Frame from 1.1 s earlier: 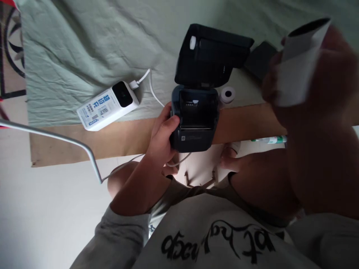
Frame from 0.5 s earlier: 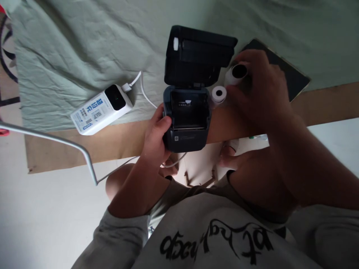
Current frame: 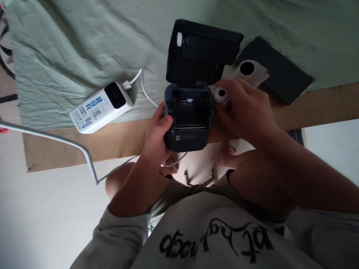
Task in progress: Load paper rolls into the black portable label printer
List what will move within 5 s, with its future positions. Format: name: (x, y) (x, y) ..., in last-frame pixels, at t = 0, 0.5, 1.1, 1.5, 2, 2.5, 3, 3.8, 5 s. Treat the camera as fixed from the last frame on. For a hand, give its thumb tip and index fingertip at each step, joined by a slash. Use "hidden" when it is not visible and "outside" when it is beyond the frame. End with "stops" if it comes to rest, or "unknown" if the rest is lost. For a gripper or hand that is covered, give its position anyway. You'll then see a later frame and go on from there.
small white paper roll: (220, 95) (221, 107) (207, 110) (191, 104) (191, 117) (193, 135) (191, 139) (190, 137) (194, 121)
left hand: (171, 111)/(179, 103) (171, 112)/(179, 104) (184, 119)/(177, 106) (182, 119)/(176, 101) (186, 131)/(168, 92) (188, 135)/(167, 92) (183, 123)/(175, 102) (160, 105)/(173, 107) (174, 114)/(181, 100)
right hand: (219, 105)/(213, 86) (217, 112)/(211, 101) (212, 120)/(212, 106) (198, 108)/(202, 113) (201, 136)/(207, 127) (218, 109)/(211, 78) (197, 126)/(198, 86) (199, 133)/(198, 85) (196, 123)/(190, 108)

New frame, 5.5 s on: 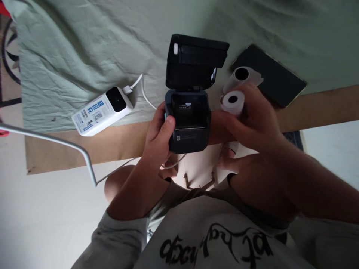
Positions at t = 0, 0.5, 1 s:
small white paper roll: (232, 102) (220, 106) (221, 106)
right hand: (218, 117)/(223, 109) (218, 118)/(218, 94) (228, 94)/(232, 72)

